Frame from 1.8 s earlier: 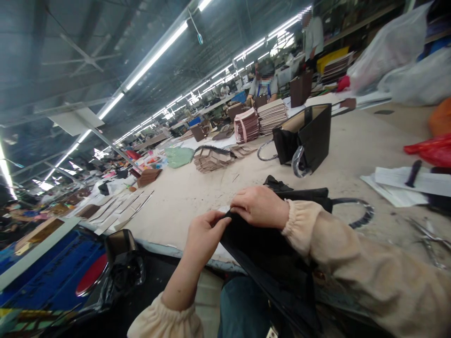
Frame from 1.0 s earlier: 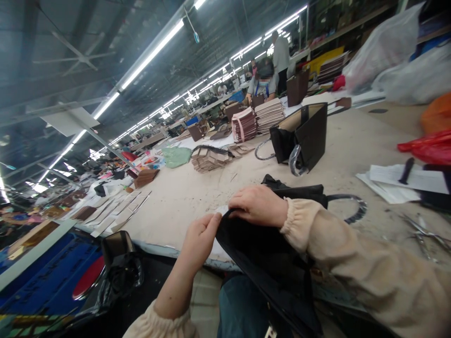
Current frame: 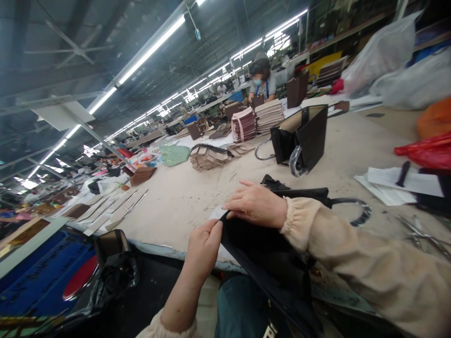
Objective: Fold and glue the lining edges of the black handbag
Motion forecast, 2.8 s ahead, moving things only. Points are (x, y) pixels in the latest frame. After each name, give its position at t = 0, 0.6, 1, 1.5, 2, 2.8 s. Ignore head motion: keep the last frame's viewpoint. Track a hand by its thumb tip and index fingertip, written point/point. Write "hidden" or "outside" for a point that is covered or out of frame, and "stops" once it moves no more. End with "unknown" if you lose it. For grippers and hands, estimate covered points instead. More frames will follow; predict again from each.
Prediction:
black handbag with plastic-wrapped handles: (271, 261) (281, 249) (281, 244) (279, 248) stops
left hand: (221, 223)/(225, 235) (225, 220)/(230, 216) (228, 220)/(234, 214) (226, 220)/(231, 221) (233, 213)/(232, 213) (230, 213)/(229, 221)
right hand: (230, 217)/(227, 210) (249, 235)/(235, 213) (244, 231)/(230, 211) (241, 228)/(226, 211) (245, 242)/(228, 216) (252, 248)/(242, 231)

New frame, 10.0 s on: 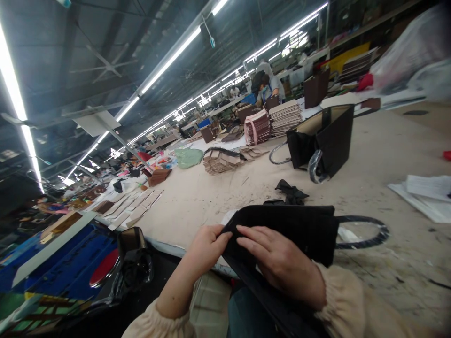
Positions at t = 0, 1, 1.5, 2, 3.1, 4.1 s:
black handbag with plastic-wrapped handles: (283, 263) (287, 277) (274, 297) outside outside outside
left hand: (230, 233)/(230, 245) outside/(257, 297) (146, 307)/(165, 259) (105, 259)/(124, 228) (160, 269)/(173, 242) (195, 240)/(209, 222)
right hand: (261, 254)/(239, 241) (314, 255)/(299, 222) (333, 217)/(308, 191) (318, 325)/(300, 297) (232, 320)/(226, 277) (253, 307)/(250, 287)

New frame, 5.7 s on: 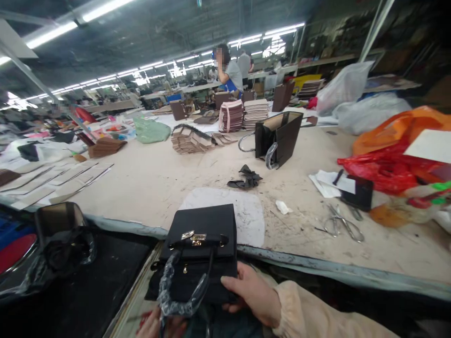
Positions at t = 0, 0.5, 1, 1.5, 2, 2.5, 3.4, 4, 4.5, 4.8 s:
black handbag with plastic-wrapped handles: (197, 258) (197, 245) (196, 231) (250, 211) (255, 210) (262, 217) (265, 212) (265, 215) (268, 214) (270, 214)
right hand: (220, 279)/(220, 275) (237, 240)/(236, 237) (219, 214)/(217, 217) (262, 181)/(257, 185) (261, 173)/(256, 178) (260, 175)/(253, 178) (245, 176)/(244, 171) (246, 176)/(245, 173) stops

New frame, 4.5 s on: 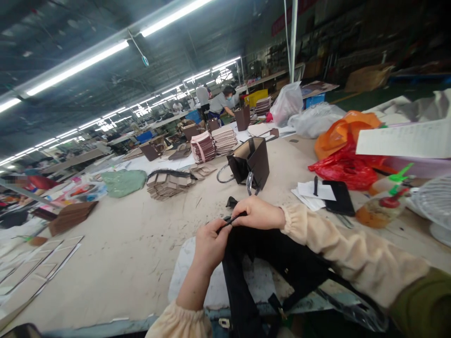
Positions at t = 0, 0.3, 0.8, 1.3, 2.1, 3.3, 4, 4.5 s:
black handbag with plastic-wrapped handles: (269, 270) (272, 270) (271, 271) (269, 272) (264, 275) (268, 280) (274, 274) (268, 280)
left hand: (228, 227)/(230, 233) (229, 226)/(231, 232) (229, 226)/(230, 232) (228, 227)/(227, 234) (227, 236)/(227, 232) (227, 235)/(228, 231) (228, 228)/(230, 231) (227, 237)/(227, 229)
right hand: (234, 223)/(232, 222) (235, 224)/(231, 223) (232, 223)/(230, 223) (232, 223)/(230, 225) (234, 230)/(228, 227) (240, 233)/(228, 225) stops

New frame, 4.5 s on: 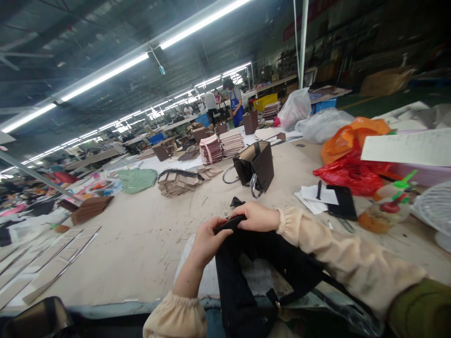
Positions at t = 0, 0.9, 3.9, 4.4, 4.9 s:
black handbag with plastic-wrapped handles: (264, 270) (272, 268) hidden hidden (237, 271)

